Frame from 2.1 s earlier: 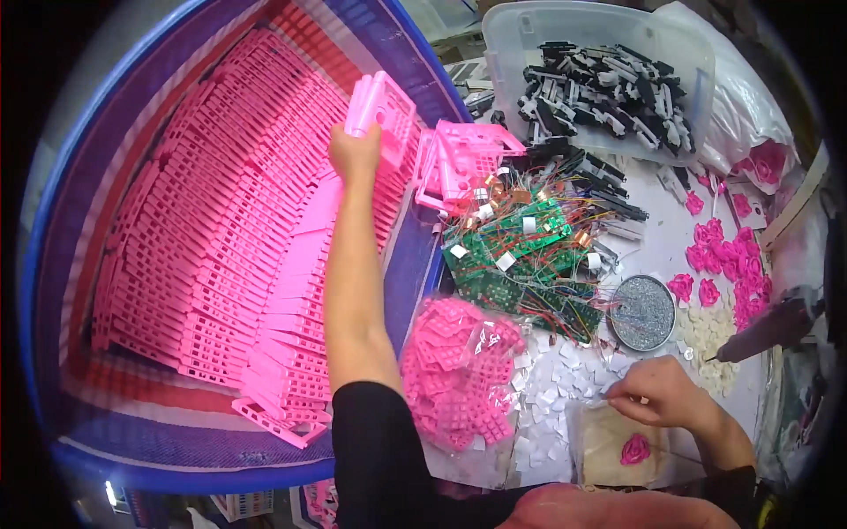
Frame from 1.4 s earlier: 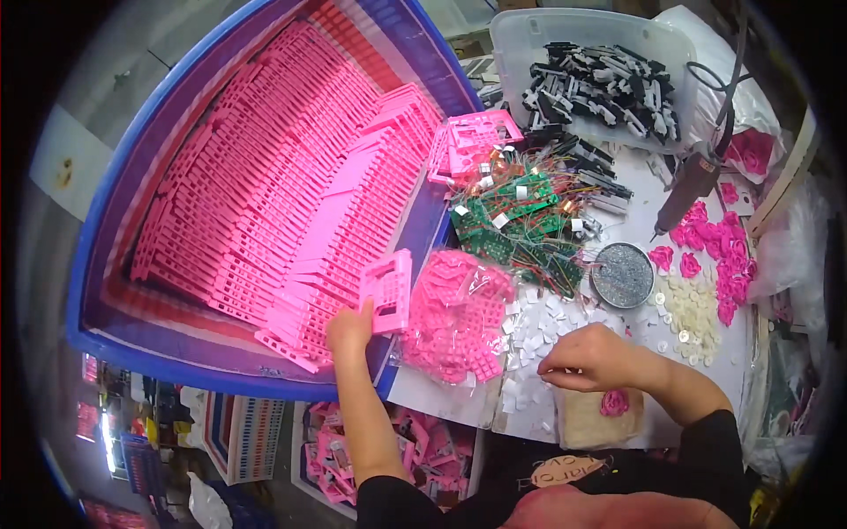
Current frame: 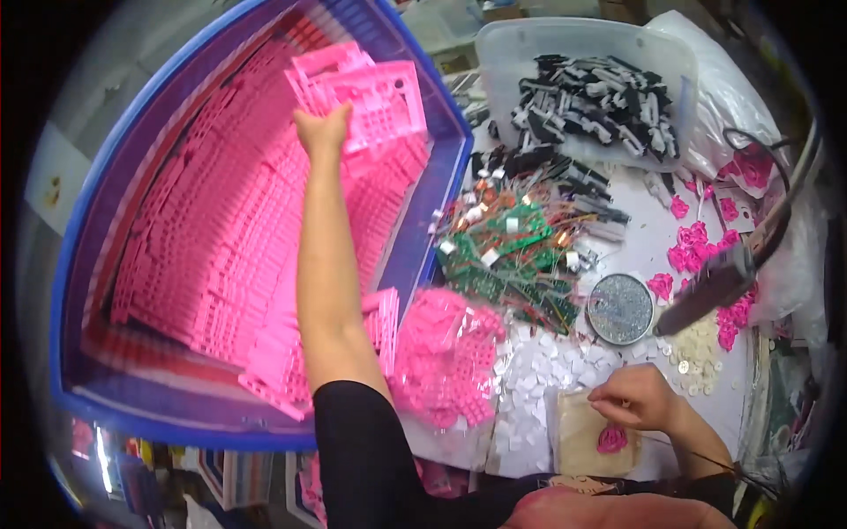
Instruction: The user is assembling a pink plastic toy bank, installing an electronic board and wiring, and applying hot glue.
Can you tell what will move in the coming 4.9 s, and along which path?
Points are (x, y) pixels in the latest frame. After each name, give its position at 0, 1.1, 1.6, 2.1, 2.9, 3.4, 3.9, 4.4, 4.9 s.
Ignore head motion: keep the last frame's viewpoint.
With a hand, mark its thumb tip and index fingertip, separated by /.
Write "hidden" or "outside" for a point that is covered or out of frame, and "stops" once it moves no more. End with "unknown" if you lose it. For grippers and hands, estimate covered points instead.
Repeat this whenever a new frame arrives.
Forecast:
loose bunch of pink plastic panels: (347, 93) (370, 319) stops
pink toy bank front panel: (381, 106) (543, 378) (601, 438) (589, 433) (632, 389) (599, 410) (605, 425) (608, 426) (600, 430)
cartoon printed face card: hidden hidden hidden (800, 333) (637, 441) (590, 416) (594, 440) stops
left hand: (346, 105)/(312, 106) (522, 427)/(512, 398) (590, 447)/(570, 392) (579, 440)/(565, 391) (631, 451)/(632, 408) (561, 421)/(529, 388) (587, 447)/(563, 399) (583, 447)/(555, 401) (586, 451)/(553, 407)
right hand: (598, 406)/(598, 400) (616, 416)/(581, 390) (664, 451)/(647, 441) (801, 311)/(803, 314) (626, 474)/(657, 418) (619, 438)/(619, 412) (617, 459)/(627, 405) (620, 465)/(626, 422) (603, 476)/(613, 421)

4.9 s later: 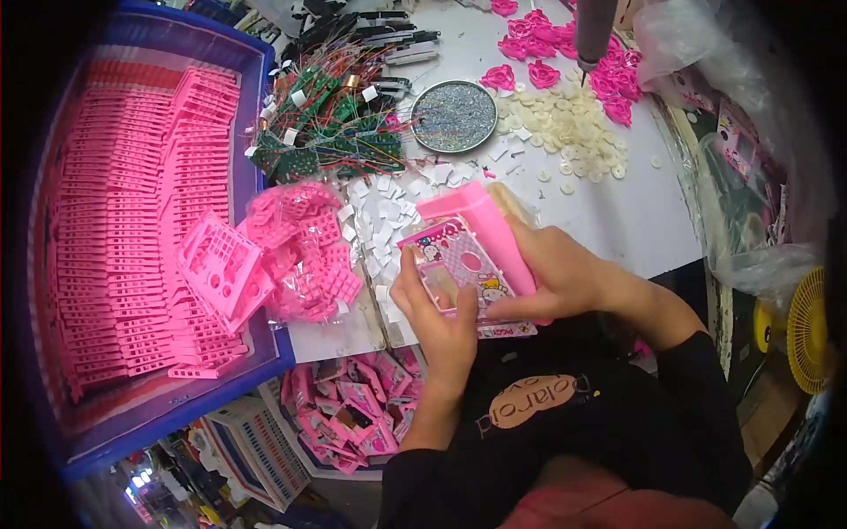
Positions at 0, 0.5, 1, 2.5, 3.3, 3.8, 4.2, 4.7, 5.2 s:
pink toy bank front panel: (472, 254) (442, 249) (439, 249) (488, 249) (482, 245) (477, 249) (485, 257) (492, 256) (492, 256)
cartoon printed face card: (463, 275) (441, 265) (437, 264) hidden hidden hidden hidden hidden hidden
small white plastic gear: hidden hidden hidden (576, 165) (524, 275) (519, 268) (515, 264) (511, 258) (511, 258)
hanging electric screwdriver: (594, 26) (594, 26) (594, 26) (594, 26) (594, 26) (594, 26) (594, 26) (594, 26) (617, 94)
left hand: (473, 286)/(403, 249) (385, 263)/(381, 244) (359, 264)/(386, 247) (504, 305)/(508, 266) (517, 287)/(512, 281) (502, 298)/(499, 279) (461, 164)/(456, 161) (481, 116)/(474, 114) (507, 222)/(503, 220)
right hand: (492, 309)/(474, 235) (507, 305)/(485, 254) (503, 288)/(488, 249) (579, 171)/(576, 160) (532, 272)/(534, 262) (513, 250)/(509, 236) (514, 250)/(512, 235) (523, 65)/(530, 27) (522, 130)/(505, 96)

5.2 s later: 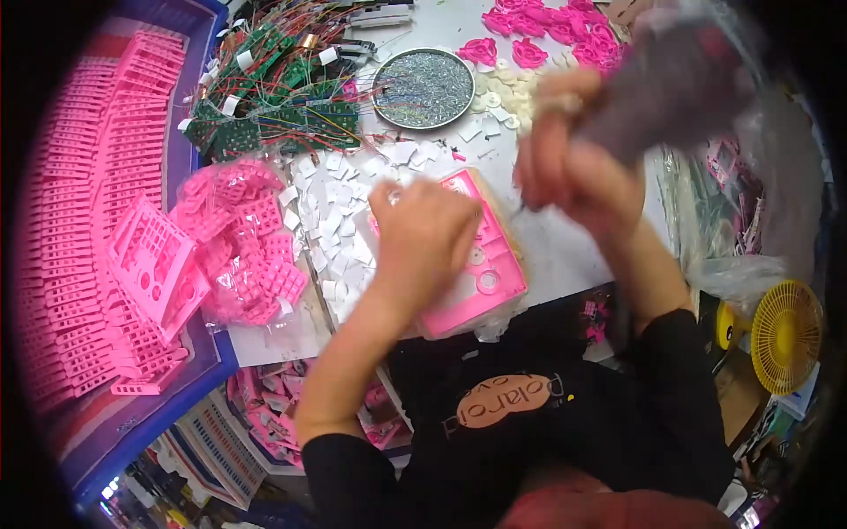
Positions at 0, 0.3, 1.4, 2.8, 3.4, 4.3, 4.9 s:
pink toy bank front panel: (457, 254) (441, 247) (420, 272) (450, 252) (448, 256) stops
hanging electric screwdriver: (662, 95) (665, 222) (633, 135) outside stops
wired circuit board with brown back: hidden hidden hidden hidden (220, 135) (183, 78) (379, 271)
left hand: (473, 216)/(469, 215) (479, 268)/(478, 257) (302, 279)/(283, 266) (370, 258)/(361, 242) (247, 137)/(221, 148) (174, 87)/(184, 77) (374, 310)/(313, 282)
right hand: (531, 115)/(502, 69) (531, 287)/(526, 224) (552, 201)/(527, 151) (468, 343)/(422, 274) (463, 336)/(421, 276) (453, 318)/(427, 300) (385, 232)/(379, 240)

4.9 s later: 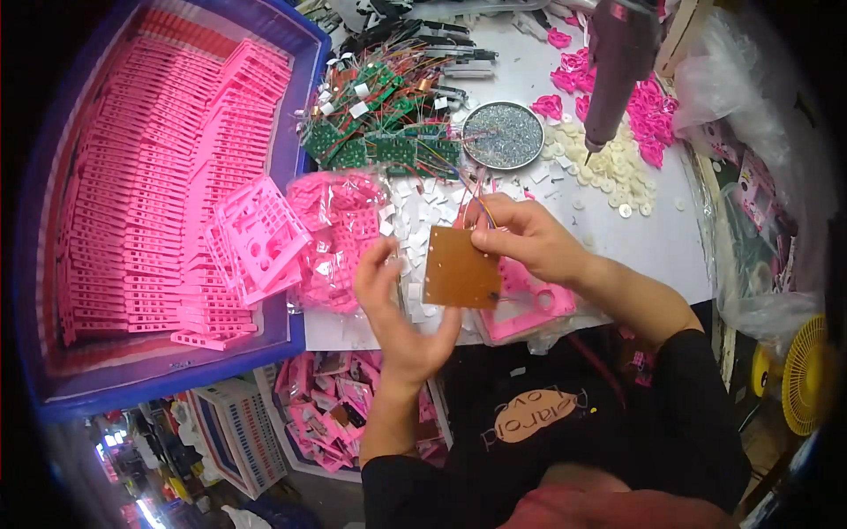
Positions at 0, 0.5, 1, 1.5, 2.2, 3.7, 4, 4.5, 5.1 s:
wired circuit board with brown back: (462, 267) (432, 276) (429, 276) (436, 284) (442, 276) (510, 322) (527, 338) (500, 279) (496, 276)
left hand: (453, 298)/(413, 262) (438, 293)/(443, 273) (431, 293)/(442, 259) (443, 298)/(449, 273) (444, 290)/(453, 251) (512, 340)/(522, 325) (528, 363)/(537, 345) (484, 349)/(476, 333) (507, 331)/(497, 295)
right hand: (471, 236)/(464, 245) (506, 280)/(501, 279) (491, 268)/(487, 257) (478, 275)/(481, 272) (495, 260)/(495, 260) (558, 343)/(542, 312) (531, 336)/(526, 320) (500, 272)/(495, 257) (518, 306)/(499, 272)

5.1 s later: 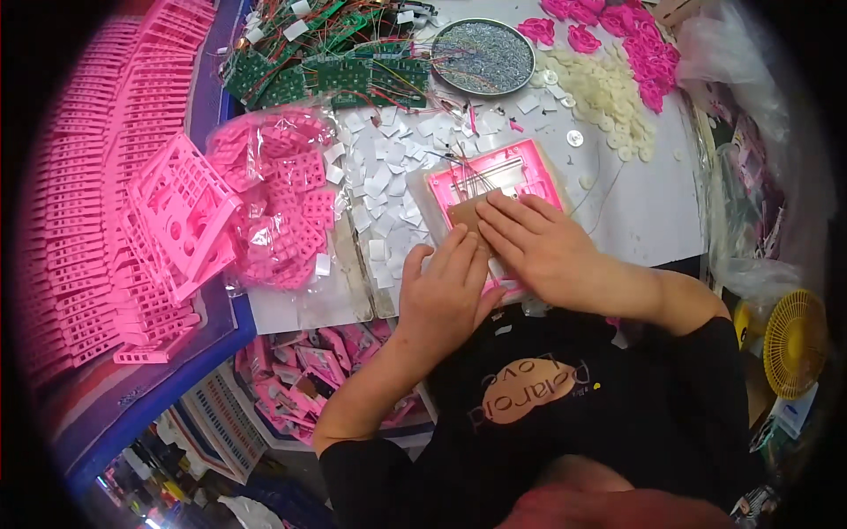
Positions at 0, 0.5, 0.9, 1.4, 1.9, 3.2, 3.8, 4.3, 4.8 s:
hanging electric screwdriver: (633, 30) (633, 30) (633, 30) (633, 30) (633, 30) (640, 198) (624, 218) (633, 163) (627, 136)
wired circuit board with brown back: (482, 226) (499, 225) (505, 218) (513, 220) (489, 227) (471, 227) (471, 227) (478, 228) (471, 231)
left hand: (496, 291)/(484, 250) (501, 67)/(490, 62) (505, 30)/(489, 27) (489, 217)/(478, 214) (469, 246)/(469, 242) (489, 250)/(482, 248) (487, 250)/(482, 250) (487, 256)/(480, 251) (484, 257)/(480, 247)
right hand: (510, 262)/(487, 221) (506, 262)/(486, 226) (504, 266)/(490, 236) (509, 257)/(495, 228) (576, 172)/(558, 136) (505, 256)/(503, 209) (484, 261)/(484, 223) (499, 199)/(506, 165) (494, 210)/(490, 168)

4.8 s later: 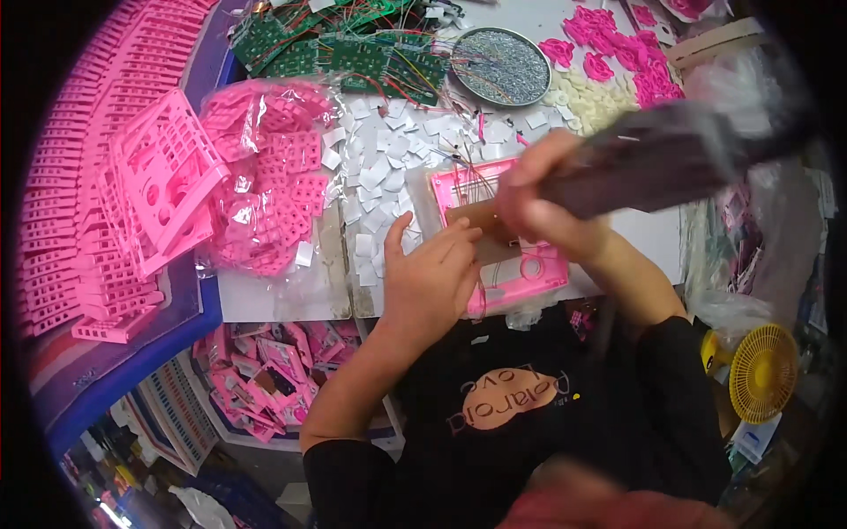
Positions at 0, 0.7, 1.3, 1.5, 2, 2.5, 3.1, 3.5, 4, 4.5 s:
hanging electric screwdriver: (638, 163) (613, 207) (614, 199) (633, 216) (660, 231) (601, 247) (679, 228) (677, 232) (621, 229) (615, 241)
left hand: (474, 262)/(472, 252) (451, 268)/(463, 246) (437, 265)/(426, 267) (462, 265)/(455, 267) (481, 265)/(484, 260) (468, 263)/(468, 251) (498, 269)/(485, 279) (502, 275)/(495, 281) (469, 267)/(467, 262) (475, 265)/(471, 261)
right hand: (512, 214)/(511, 171) (495, 270)/(490, 228) (498, 259)/(490, 217) (513, 276)/(514, 229) (552, 274)/(558, 231) (485, 280)/(489, 263) (576, 282)/(575, 232) (571, 290)/(573, 245) (501, 265)/(511, 231) (489, 284)/(497, 262)

